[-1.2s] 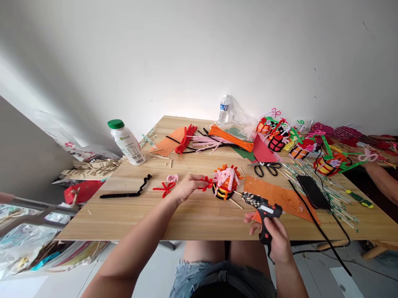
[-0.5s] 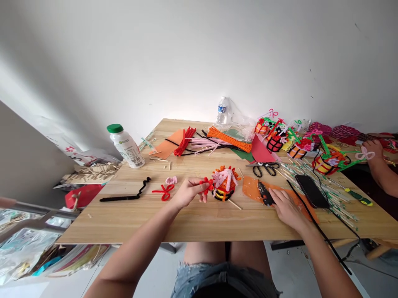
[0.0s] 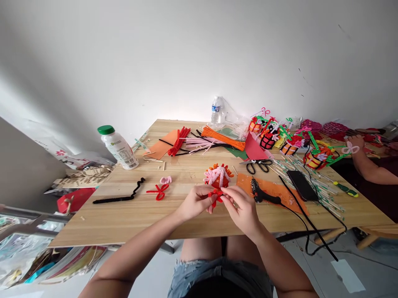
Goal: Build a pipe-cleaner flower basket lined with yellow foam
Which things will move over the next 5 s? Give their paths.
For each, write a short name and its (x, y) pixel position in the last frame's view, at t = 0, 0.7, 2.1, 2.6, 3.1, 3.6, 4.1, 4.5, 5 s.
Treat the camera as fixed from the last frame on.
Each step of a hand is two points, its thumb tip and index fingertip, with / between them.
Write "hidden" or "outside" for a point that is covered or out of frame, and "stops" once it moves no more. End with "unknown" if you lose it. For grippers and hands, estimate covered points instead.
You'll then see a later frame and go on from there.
red pipe-cleaner bow: (215, 196) (216, 191) (214, 191) (215, 184) (216, 182) stops
left hand: (220, 196)/(214, 208) (220, 190)/(219, 195) (215, 190)/(217, 191) (215, 181)/(215, 182) (215, 178)/(217, 179) (215, 179)/(219, 177) (215, 186)/(223, 178) stops
right hand: (226, 197)/(220, 191) (222, 190)/(223, 187) (222, 188)/(219, 191) (223, 183)/(220, 186) (223, 181)/(220, 184) (223, 181)/(220, 184) (224, 181)/(221, 185) (221, 180)/(220, 183) (221, 182)/(221, 180)

